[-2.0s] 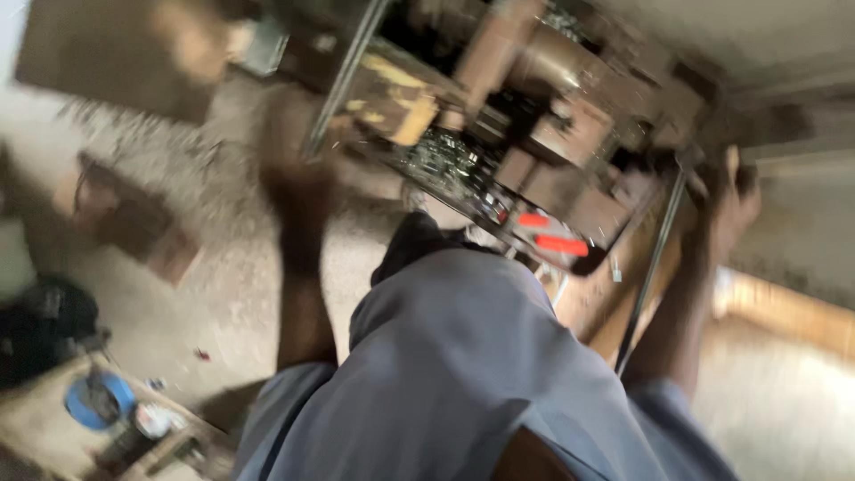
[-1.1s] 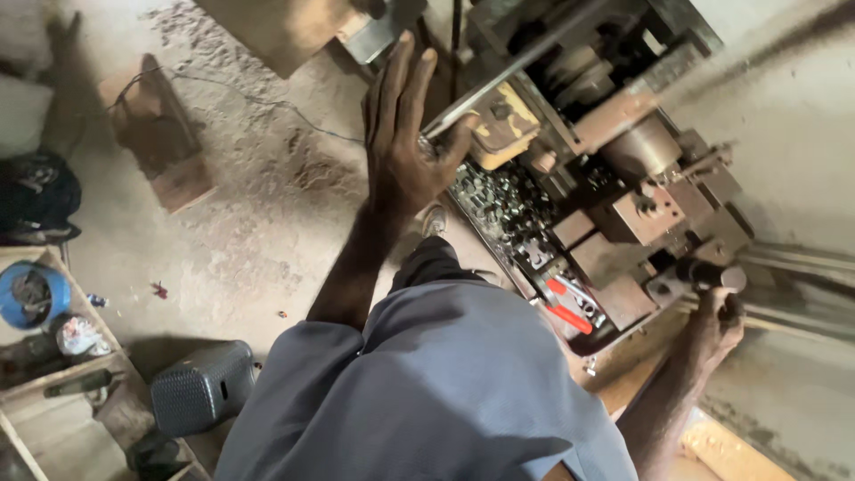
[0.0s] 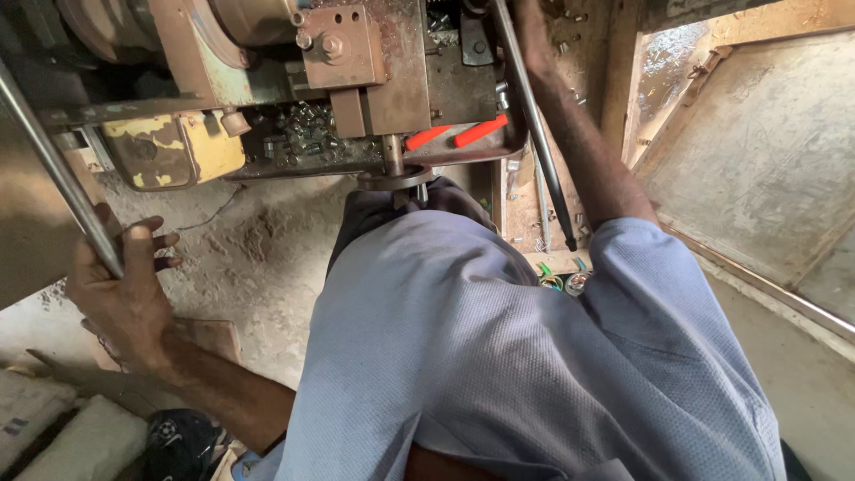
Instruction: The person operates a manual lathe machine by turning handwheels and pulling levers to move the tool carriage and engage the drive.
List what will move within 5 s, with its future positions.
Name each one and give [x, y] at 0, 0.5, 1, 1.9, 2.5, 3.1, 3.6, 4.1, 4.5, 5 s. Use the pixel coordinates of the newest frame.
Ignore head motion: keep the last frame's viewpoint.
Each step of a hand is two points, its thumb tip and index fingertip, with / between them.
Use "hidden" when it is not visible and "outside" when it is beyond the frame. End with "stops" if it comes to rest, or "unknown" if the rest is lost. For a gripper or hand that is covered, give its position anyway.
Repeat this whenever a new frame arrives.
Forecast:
long steel clutch lever: [51, 167] [48, 161] [51, 197] outside outside [13, 167] [37, 142] [52, 140] [62, 164] [65, 160]
steel carriage feed lever with round hub: [534, 123] [534, 123] [524, 73] [523, 21] [591, 51] [578, 82] [572, 91] [559, 115] [562, 117] [542, 120]
tool carriage with tool post block: [339, 48] [339, 48] [341, 39] outside [450, 12] [435, 48] [423, 53] [405, 74] [402, 68] [386, 69]
left hand: [139, 231]/[112, 210] [131, 236]/[113, 220] [116, 247]/[107, 239] outside/[108, 458] [95, 434]/[72, 442] [163, 307]/[137, 216] [135, 299]/[141, 272] [16, 303]/[35, 299] [20, 321]/[42, 308] [33, 311]/[45, 301]
right hand: outside [577, 8]/[544, 12] [466, 60]/[507, 22] outside/[491, 13] [537, 15]/[567, 39] [527, 33]/[540, 48] [527, 37]/[559, 39] [509, 61]/[530, 80] [508, 63]/[541, 38] [487, 122]/[484, 112]

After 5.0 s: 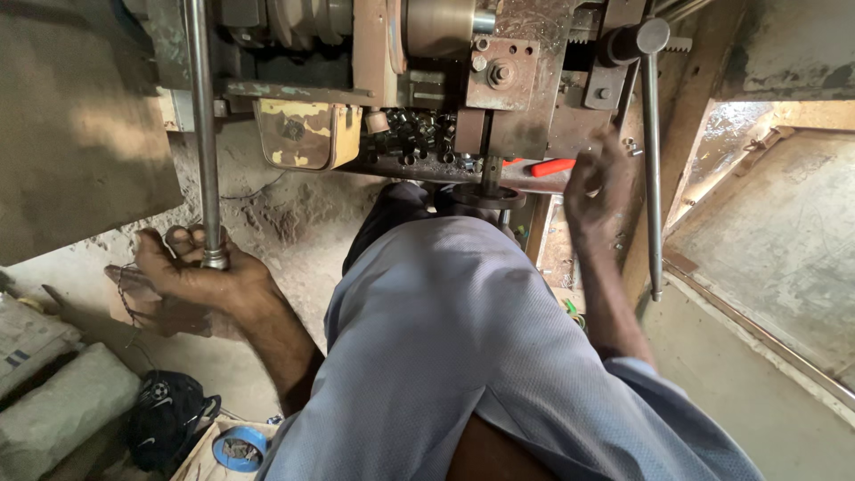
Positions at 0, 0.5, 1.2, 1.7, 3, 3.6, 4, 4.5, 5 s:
long steel clutch lever: [203, 107] [140, 93] [126, 38] [117, 41] [108, 52] [128, 41] [105, 69] [111, 59] [107, 71]
cross-slide handwheel: [488, 196] [485, 196] [485, 197] [486, 200] [474, 185] [478, 191] [465, 183] [471, 189] [472, 194]
tool carriage with tool post block: [501, 73] [501, 73] [506, 90] [504, 98] [486, 75] [501, 89] [483, 81] stops
left hand: [141, 247]/[150, 239] [22, 237]/[42, 220] outside [26, 219]/outside [1, 221]/outside [25, 186]/outside outside outside outside
right hand: [591, 148]/[592, 138] [493, 216]/[504, 191] [458, 201]/[470, 197] [439, 204]/[444, 211] [454, 215]/[447, 218] [540, 214]/[505, 225] [535, 203]/[503, 229] [495, 207]/[475, 226] [471, 227]/[466, 229]

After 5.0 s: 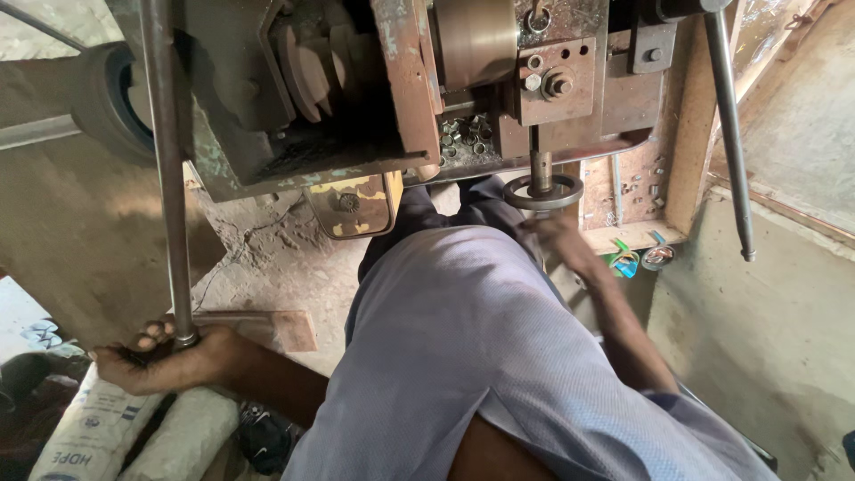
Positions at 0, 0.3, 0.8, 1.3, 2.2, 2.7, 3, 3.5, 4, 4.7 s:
tool carriage with tool post block: [557, 81] [559, 79] [565, 88] [557, 90] [560, 88] [563, 92] [569, 92] [565, 92] stops
left hand: [137, 343]/[99, 345] [179, 313]/[129, 356] [142, 328]/[87, 358] [142, 325]/[93, 359] [151, 326]/[99, 357] [143, 329]/[111, 340] [121, 370]/[133, 340] [162, 324]/[116, 356] [110, 359]/[105, 339] [150, 330]/[104, 365]
right hand: [539, 217]/[531, 216] [543, 195]/[534, 192] [565, 209]/[552, 205] [593, 189]/[557, 194] [504, 202]/[508, 196] [528, 198]/[522, 198] [506, 206]/[509, 210] [546, 195]/[539, 192] [607, 190]/[569, 197] [540, 209]/[529, 217]

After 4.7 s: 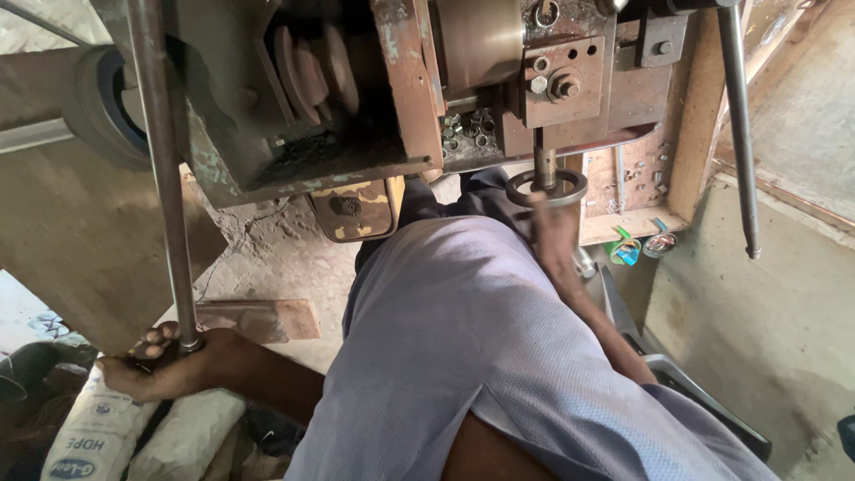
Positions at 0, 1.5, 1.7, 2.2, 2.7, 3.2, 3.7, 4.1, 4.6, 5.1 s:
left hand: [151, 332]/[106, 369] [120, 352]/[96, 344] [103, 376]/[105, 339] [125, 363]/[100, 351] [151, 336]/[105, 364] [121, 364]/[113, 342] [159, 325]/[99, 366] [151, 339]/[102, 366] [155, 337]/[107, 373] [161, 321]/[100, 361]
right hand: [541, 199]/[530, 207] [558, 192]/[539, 210] [608, 184]/[569, 192] [603, 182]/[576, 215] [565, 215]/[554, 216] [517, 195]/[513, 196] [522, 211]/[519, 200] [610, 183]/[573, 195] [559, 197]/[540, 206] [522, 223]/[515, 226]

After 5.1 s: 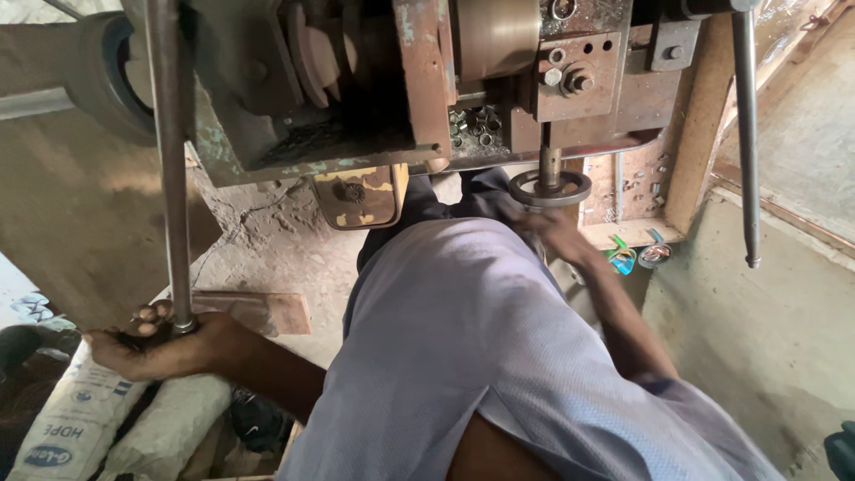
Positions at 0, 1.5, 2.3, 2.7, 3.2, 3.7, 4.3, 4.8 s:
left hand: [159, 299]/[94, 337] [145, 317]/[91, 347] [152, 312]/[98, 339] [166, 302]/[116, 341] [142, 306]/[84, 343] [149, 310]/[93, 342] [157, 312]/[99, 345] [141, 315]/[93, 338]
right hand: [526, 221]/[518, 223] [622, 181]/[583, 203] [558, 223]/[545, 221] [530, 190]/[531, 187] [514, 211]/[509, 200] [621, 179]/[587, 205] [508, 192]/[508, 193] [517, 198]/[511, 188]

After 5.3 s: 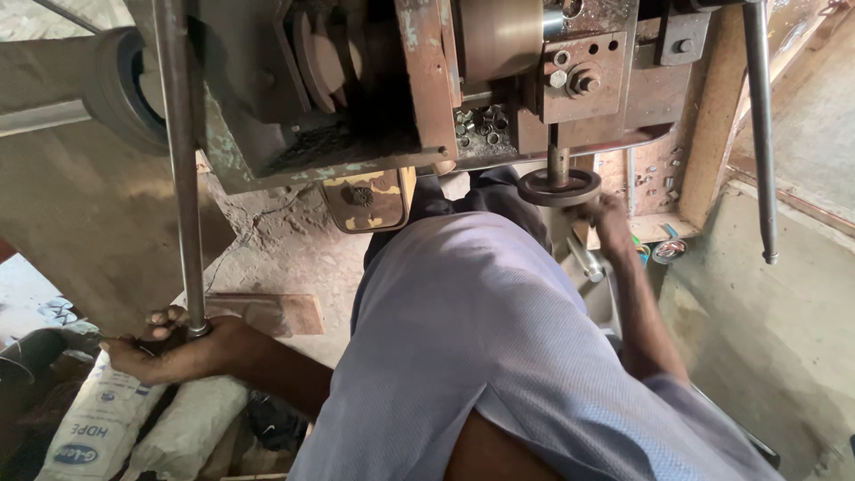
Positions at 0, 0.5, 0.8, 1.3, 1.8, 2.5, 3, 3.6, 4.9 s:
left hand: [165, 311]/[109, 346] [159, 316]/[111, 346] [164, 315]/[113, 347] [159, 314]/[112, 343] [171, 314]/[116, 347] [157, 318]/[105, 342] [151, 325]/[108, 334] [154, 318]/[108, 345] [121, 360]/[129, 327]
right hand: [578, 203]/[569, 197] [613, 184]/[578, 188] [629, 181]/[593, 200] [521, 195]/[520, 196] [522, 195]/[525, 196] [520, 206]/[523, 192] [628, 179]/[588, 191] [517, 192]/[519, 186] [555, 199]/[546, 205]

